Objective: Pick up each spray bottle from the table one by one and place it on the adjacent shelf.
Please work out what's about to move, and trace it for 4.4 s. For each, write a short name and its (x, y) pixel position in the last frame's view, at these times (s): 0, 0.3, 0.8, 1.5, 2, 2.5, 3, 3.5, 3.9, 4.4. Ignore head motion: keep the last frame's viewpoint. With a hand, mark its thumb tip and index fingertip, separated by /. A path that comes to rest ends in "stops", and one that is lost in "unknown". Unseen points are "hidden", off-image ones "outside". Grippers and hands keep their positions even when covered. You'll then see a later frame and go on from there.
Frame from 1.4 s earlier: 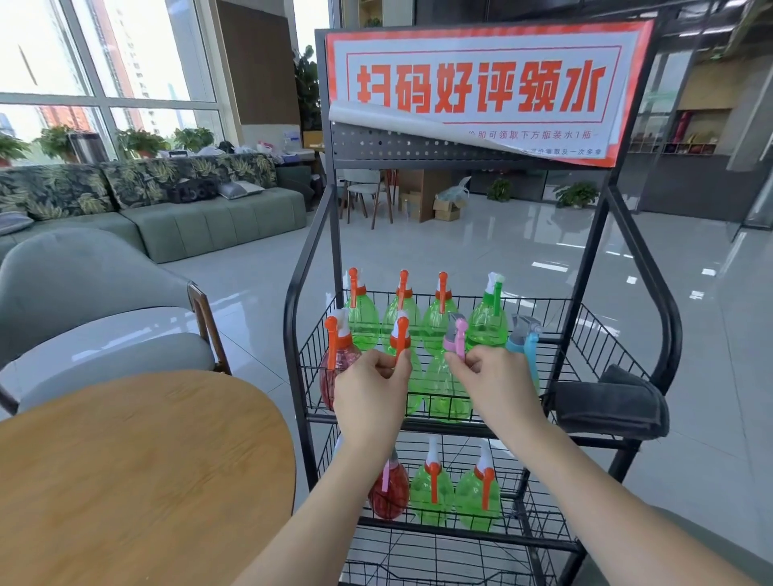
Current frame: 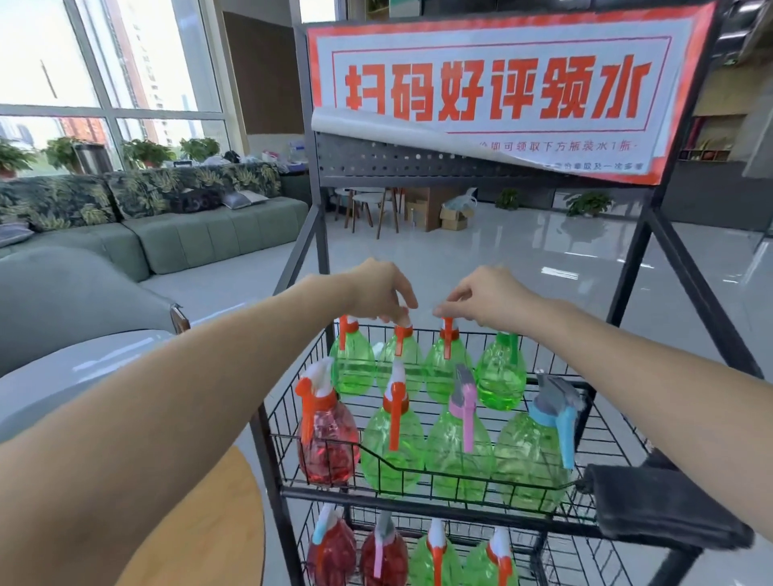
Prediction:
left hand: (406, 316)/(416, 304) (402, 316)/(410, 303) (408, 321)/(415, 297) (350, 301)/(348, 296) (348, 305)/(344, 293) (350, 513)/(354, 496) outside outside (383, 576)/(361, 578) (381, 567)/(377, 571)
right hand: (431, 308)/(449, 311) (436, 313)/(449, 318) (442, 302)/(454, 310) (505, 317)/(509, 318) (508, 313)/(520, 297) outside outside outside outside outside

